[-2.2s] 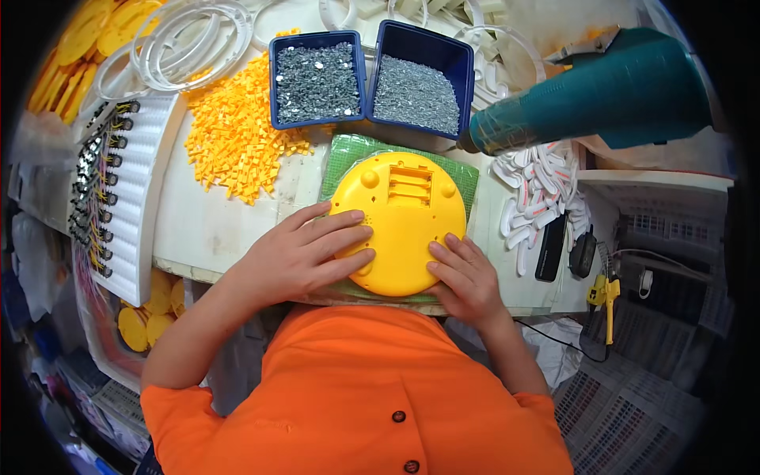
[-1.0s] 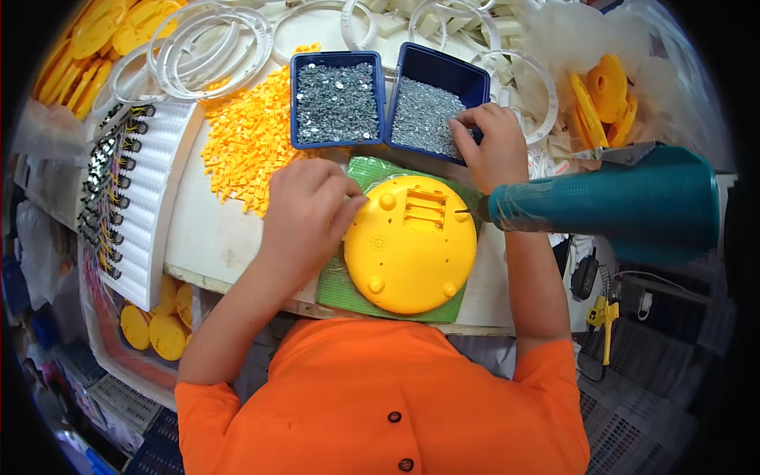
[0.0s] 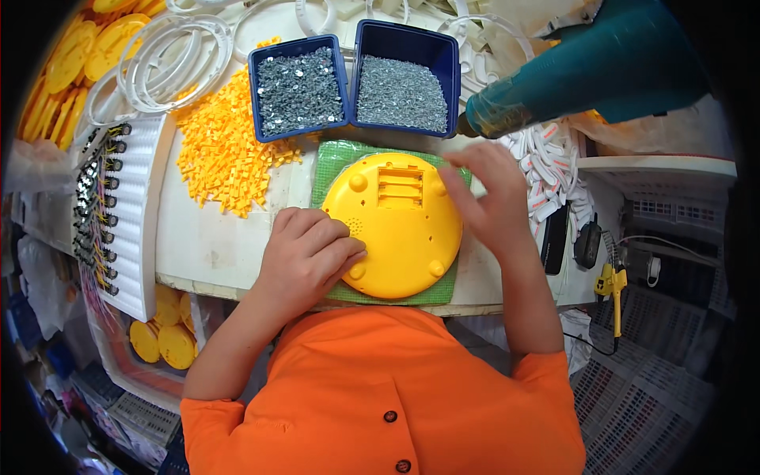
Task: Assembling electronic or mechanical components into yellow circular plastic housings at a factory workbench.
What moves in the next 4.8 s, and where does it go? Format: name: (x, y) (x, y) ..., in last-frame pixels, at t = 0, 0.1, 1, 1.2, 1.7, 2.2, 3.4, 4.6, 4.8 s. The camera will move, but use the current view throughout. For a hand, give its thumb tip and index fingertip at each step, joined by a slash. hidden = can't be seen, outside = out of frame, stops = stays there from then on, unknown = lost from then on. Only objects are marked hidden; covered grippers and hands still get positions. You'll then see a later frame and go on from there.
left hand: (354, 260)/(355, 249) (351, 260)/(355, 246) (379, 100)/(377, 90) (380, 99)/(374, 88) (373, 103)/(372, 93) (375, 101)/(371, 94) (332, 187)/(357, 160) (363, 115)/(358, 110) (320, 158)/(321, 149)
right hand: (446, 176)/(449, 160) (433, 141)/(434, 126) (437, 115)/(441, 111) (447, 154)/(449, 151) (445, 175)/(441, 167) (431, 107)/(438, 98) (487, 206)/(487, 197) (472, 226)/(469, 226) (490, 186)/(487, 183)

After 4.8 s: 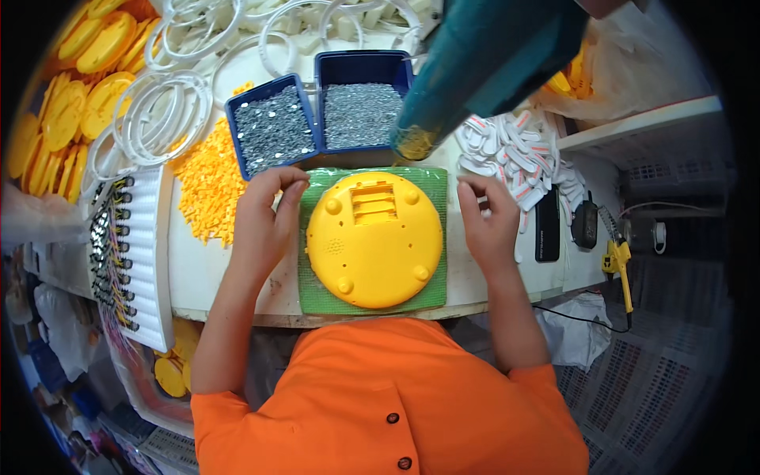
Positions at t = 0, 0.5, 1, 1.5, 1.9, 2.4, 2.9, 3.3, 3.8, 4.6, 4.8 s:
teal electric screwdriver: (475, 65) (475, 65) (475, 65) (475, 65) (475, 65) (475, 65) (475, 65) (496, 71) (528, 153) (519, 184) (516, 184)
left hand: (301, 187)/(301, 179) (308, 231)/(307, 226) (311, 239)/(310, 233) (298, 214)/(305, 193) (355, 116)/(351, 108) (348, 123)/(341, 115) (326, 215)/(328, 206) (352, 309)/(346, 304) (352, 306)/(350, 295) (290, 178)/(287, 181) (292, 178)/(287, 181)
right hand: (466, 186)/(463, 183) (380, 123)/(385, 120) (437, 171)/(439, 161) (450, 257)/(456, 248) (434, 294)/(437, 288) (418, 297)/(427, 288) (470, 192)/(482, 140) (584, 88)/(428, 52) (592, 173)/(451, 111) (568, 204)/(454, 156) (568, 201)/(454, 154)

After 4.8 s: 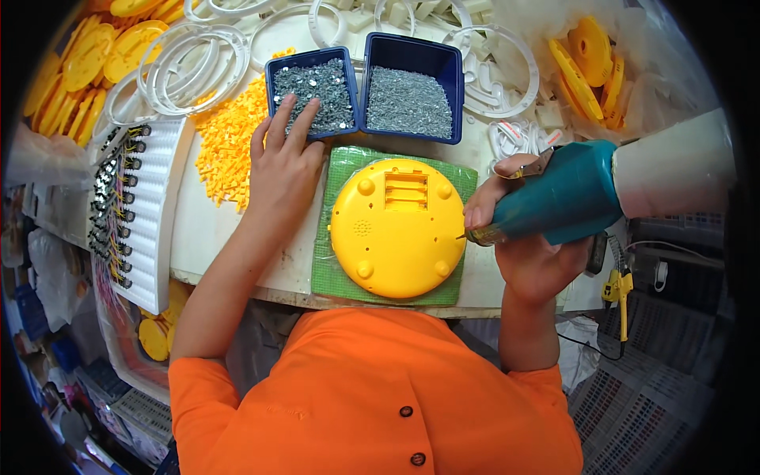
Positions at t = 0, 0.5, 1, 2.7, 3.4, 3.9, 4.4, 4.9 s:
yellow round toy housing with battery compartment: (398, 228) (398, 228) (398, 228) (393, 231) (390, 231) (388, 235) (384, 234) (339, 230)
teal electric screwdriver: (552, 197) (546, 200) (545, 201) (568, 248) (544, 240) (512, 272) (505, 270) (513, 178)
left hand: (322, 152)/(316, 154) (323, 149)/(314, 153) (319, 154)/(314, 156) (446, 201)/(425, 178) (443, 201)/(425, 178) (449, 204)/(430, 179) (450, 199)/(433, 175) (371, 224)/(345, 180)
right hand: (603, 221)/(504, 156) (597, 232)/(495, 162) (595, 227)/(496, 164) (568, 253)/(481, 175) (550, 259)/(467, 183) (411, 258)/(385, 233) (454, 294)/(370, 237) (488, 195)/(335, 138)

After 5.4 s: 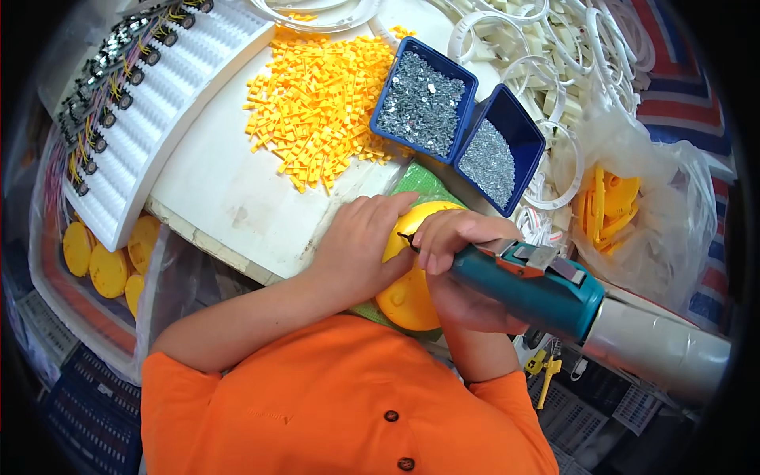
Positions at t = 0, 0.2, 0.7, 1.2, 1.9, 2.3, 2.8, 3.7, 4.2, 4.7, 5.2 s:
yellow round toy housing with battery compartment: (430, 265) (435, 265) (427, 265) (428, 267) (422, 266) (410, 253) (425, 260) (425, 255) (430, 263) stops
teal electric screwdriver: (522, 285) (586, 287) (550, 230) (589, 284) (566, 268) (558, 342) (543, 333) (506, 377) (529, 393) (478, 398) (542, 362)
left hand: (407, 251)/(413, 199) (417, 247)/(426, 195) (444, 227)/(450, 194) (469, 252)/(479, 224) (468, 261)/(468, 231) (450, 296)/(463, 277) (458, 307)/(466, 284) (421, 309)/(445, 285) (376, 308)/(429, 268) (378, 287)/(414, 270) (374, 301)/(394, 276)
right hand: (554, 323)/(467, 221) (604, 333)/(575, 222) (573, 254)/(508, 177) (598, 312)/(582, 230) (574, 298)/(548, 226) (553, 374)/(547, 297) (548, 342)/(544, 309) (513, 383)/(478, 329) (538, 401)/(512, 334) (465, 417)/(424, 334) (560, 376)/(532, 277)

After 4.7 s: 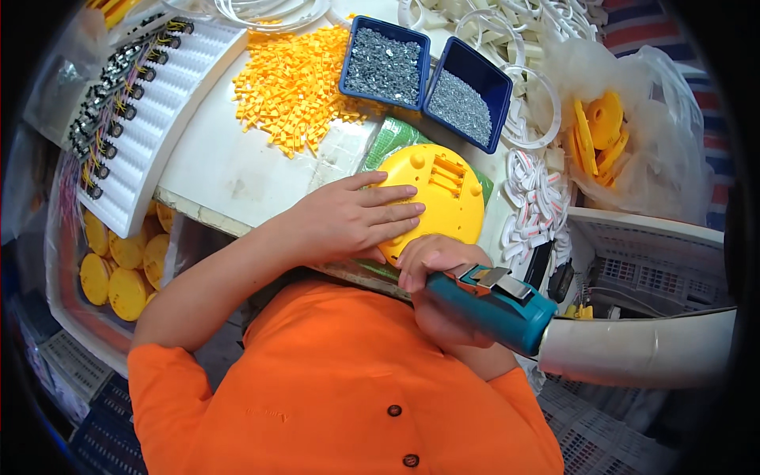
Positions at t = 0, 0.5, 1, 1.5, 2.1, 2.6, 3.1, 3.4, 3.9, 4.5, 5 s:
yellow round toy housing with battery compartment: (425, 207) (423, 209) (425, 207) (451, 203) (470, 187) (403, 243) (419, 266) (380, 230) (355, 226) (118, 304) (153, 201)
teal electric screwdriver: (493, 306) (550, 246) (506, 240) (621, 156) (597, 136) stops
left hand: (380, 242)/(412, 219) (377, 255)/(390, 224) (375, 252)/(388, 225) (412, 256)/(446, 218) (440, 217)/(464, 144) (353, 281)/(373, 280) (372, 295)/(400, 279) (368, 156)/(370, 152) (330, 178)/(330, 138) (114, 327)/(122, 335) (137, 219)/(145, 226)
right hand: (486, 340)/(420, 252) (582, 274)/(509, 166) (521, 249)/(444, 180) (651, 209)/(585, 109) (479, 213)/(507, 177) (499, 257)/(480, 227) (508, 284)/(463, 245) (428, 178)/(412, 159) (411, 169)/(395, 141) (318, 206)/(312, 199) (336, 197)/(334, 195)

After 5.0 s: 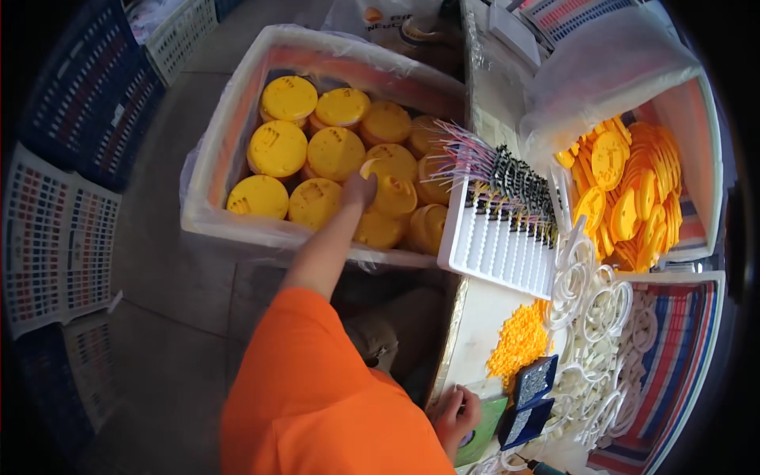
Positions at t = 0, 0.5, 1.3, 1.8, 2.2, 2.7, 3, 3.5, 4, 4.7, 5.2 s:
open yellow round housing shell: (608, 160) (608, 160) (608, 160) (608, 160) (629, 196) (460, 409) (446, 431) (448, 426) (465, 440) (465, 437) (458, 448)
white plastic gearbox module: hidden hidden hidden hidden hidden hidden hidden hidden (553, 406) (471, 437) (459, 446)
left hand: (375, 173)/(361, 176) (440, 184)/(430, 180) (580, 198)/(576, 192) (578, 202)/(573, 192) (643, 176)/(639, 169) (491, 430)/(490, 434) (554, 394)/(557, 390) (560, 370)/(558, 367) (561, 398)/(559, 395) (451, 414)/(464, 422) (435, 439)/(451, 439)
right hand: (458, 392)/(457, 389) (464, 402)/(451, 407) (447, 388)/(448, 388) (438, 393)/(437, 392) (442, 391)/(442, 388) (459, 428)/(459, 416) (429, 462)/(418, 455) (428, 465)/(414, 465) (456, 463)/(452, 462) (462, 446)/(468, 444) (451, 455)/(457, 456)

